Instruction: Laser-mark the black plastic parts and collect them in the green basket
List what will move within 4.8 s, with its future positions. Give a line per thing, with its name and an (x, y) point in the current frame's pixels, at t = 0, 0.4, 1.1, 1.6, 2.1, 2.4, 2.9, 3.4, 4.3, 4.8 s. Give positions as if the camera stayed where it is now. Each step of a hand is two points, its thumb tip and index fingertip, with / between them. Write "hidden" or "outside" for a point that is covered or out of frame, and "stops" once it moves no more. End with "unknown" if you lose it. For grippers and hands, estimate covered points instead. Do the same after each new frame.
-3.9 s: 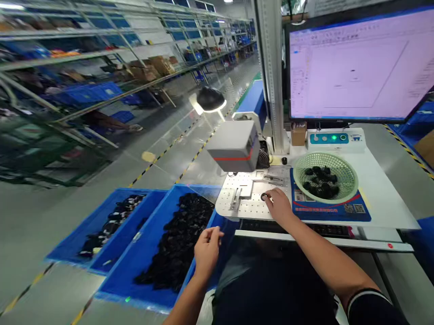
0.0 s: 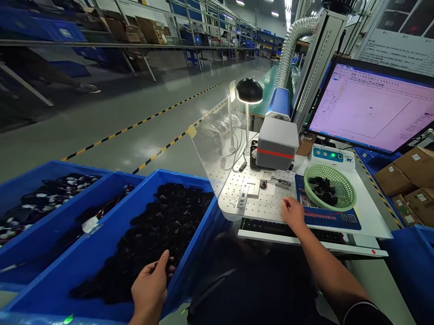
small round black plastic part: hidden hidden (240, 241) (262, 201) (262, 184) stops
left hand: (169, 250)/(167, 261) (199, 248)/(199, 251) (233, 229)/(247, 243) (203, 220)/(204, 215) (194, 236)/(183, 227) (191, 246)/(182, 236) (192, 248)/(183, 238) (192, 247)/(182, 238) stops
right hand: (282, 201)/(281, 200) (263, 187)/(262, 182) (259, 234)/(257, 224) (265, 203)/(264, 202) (263, 185)/(262, 185) (265, 190)/(267, 186) (263, 188)/(263, 185) (263, 188)/(264, 186) (273, 216)/(271, 212) (274, 239)/(272, 233)

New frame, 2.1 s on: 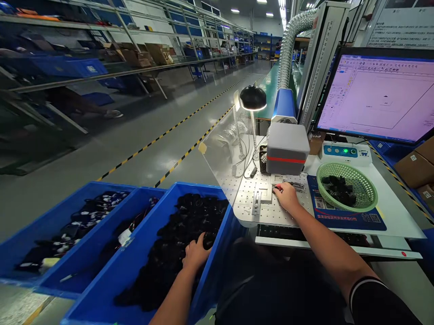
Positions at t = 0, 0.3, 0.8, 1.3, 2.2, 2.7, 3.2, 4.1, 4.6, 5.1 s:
handful of black plastic parts: hidden hidden hidden hidden hidden hidden hidden (203, 248) (194, 255) (182, 266)
left hand: (215, 243)/(204, 235) (212, 252)/(203, 244) (214, 255)/(204, 245) (214, 254)/(204, 245) (213, 253)/(206, 246) (213, 250)/(206, 245) (211, 245)/(205, 235) (209, 245)/(206, 243) (200, 246)/(196, 250) (182, 248)/(182, 252)
right hand: (276, 189)/(274, 189) (278, 194)/(279, 190) (276, 192)/(275, 189) (276, 192)/(276, 189) (289, 221)/(287, 217) (292, 244)/(290, 238) (303, 213)/(302, 210) (288, 197)/(287, 194) (278, 190)/(276, 188) (315, 187)/(317, 183)

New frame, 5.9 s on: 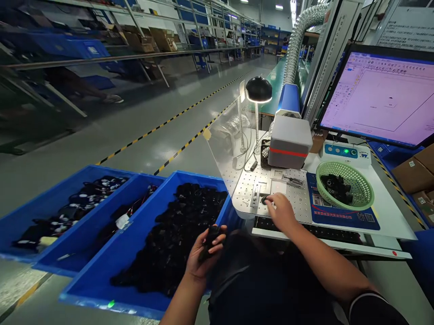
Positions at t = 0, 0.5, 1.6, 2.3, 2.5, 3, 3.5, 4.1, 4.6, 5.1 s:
small round black plastic part: (264, 200) (275, 182) stops
handful of black plastic parts: (209, 242) (189, 250) (193, 248) (193, 248) (193, 248) (192, 248) (191, 248) (188, 249) (192, 248) (193, 244)
left hand: (210, 232)/(215, 227) (191, 240)/(196, 236) (196, 238)/(202, 236) (196, 237)/(202, 234) (197, 237)/(201, 234) (195, 238)/(201, 235) (193, 239)/(199, 235) (191, 240)/(192, 234) (193, 241)/(198, 234) (187, 239)/(195, 230)
right hand: (267, 202)/(264, 202) (276, 185)/(277, 182) (275, 186)/(276, 185) (277, 186)/(276, 184) (277, 186)/(276, 184) (288, 220)/(283, 216) (293, 226)/(285, 220) (296, 198)/(293, 197) (294, 195)/(291, 193) (277, 183)/(276, 183)

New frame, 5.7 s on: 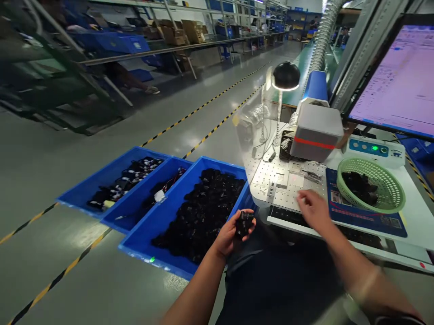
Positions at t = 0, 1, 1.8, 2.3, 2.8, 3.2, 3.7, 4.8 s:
handful of black plastic parts: (243, 224) (269, 241) hidden hidden hidden hidden hidden hidden
left hand: (241, 213)/(252, 213) (274, 232)/(275, 227) (222, 217)/(217, 218) (223, 217)/(218, 218) (223, 216)/(219, 218) (223, 217)/(217, 219) (224, 216)/(220, 218) (218, 214)/(219, 217)
right hand: (299, 198)/(298, 195) (282, 204)/(285, 208) (293, 181)/(295, 181) (293, 179)/(293, 178) (293, 179)/(293, 179) (293, 179)/(293, 179) (299, 220)/(298, 214) (308, 190)/(307, 189)

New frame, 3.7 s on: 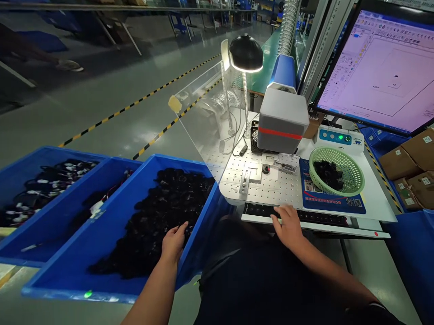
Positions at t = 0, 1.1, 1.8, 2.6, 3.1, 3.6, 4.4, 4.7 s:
small round black plastic part: (266, 169) (266, 169) (266, 169) (317, 167) hidden hidden hidden hidden
small round black plastic part: hidden hidden hidden hidden hidden (260, 183) (266, 169) (267, 168)
handful of black plastic parts: hidden hidden (178, 231) (205, 236) (232, 242) (203, 229) hidden hidden
left hand: (191, 222)/(186, 226) (183, 221)/(185, 224) (166, 219)/(179, 224) (193, 217)/(210, 229) (234, 214)/(244, 230) (201, 210)/(209, 218) (191, 224)/(190, 228) (191, 224)/(191, 228)
right hand: (275, 215)/(273, 209) (283, 183)/(282, 182) (279, 177)/(278, 176) (315, 167)/(320, 162) (237, 232)/(232, 230) (261, 186)/(262, 186) (267, 173)/(268, 170) (266, 172)/(267, 172)

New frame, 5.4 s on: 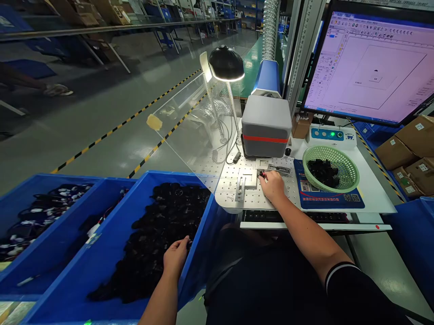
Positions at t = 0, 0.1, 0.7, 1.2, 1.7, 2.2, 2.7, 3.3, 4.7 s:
small round black plastic part: (261, 173) (261, 174) (260, 173) (260, 173) (260, 173) (260, 173) (260, 173) (260, 173) (300, 162)
left hand: (191, 238)/(190, 242) (191, 239)/(190, 241) (192, 240)/(190, 240) (192, 239)/(189, 241) (192, 239)/(189, 240) (189, 235)/(190, 240) (187, 235)/(187, 239) (187, 234)/(187, 240) (183, 235)/(178, 235)
right hand: (262, 177)/(262, 177) (262, 179)/(263, 178) (271, 196)/(269, 193) (266, 182)/(263, 181) (267, 186)/(267, 183) (276, 227)/(271, 221) (276, 225)/(272, 218) (281, 187)/(280, 184) (298, 164)/(299, 161)

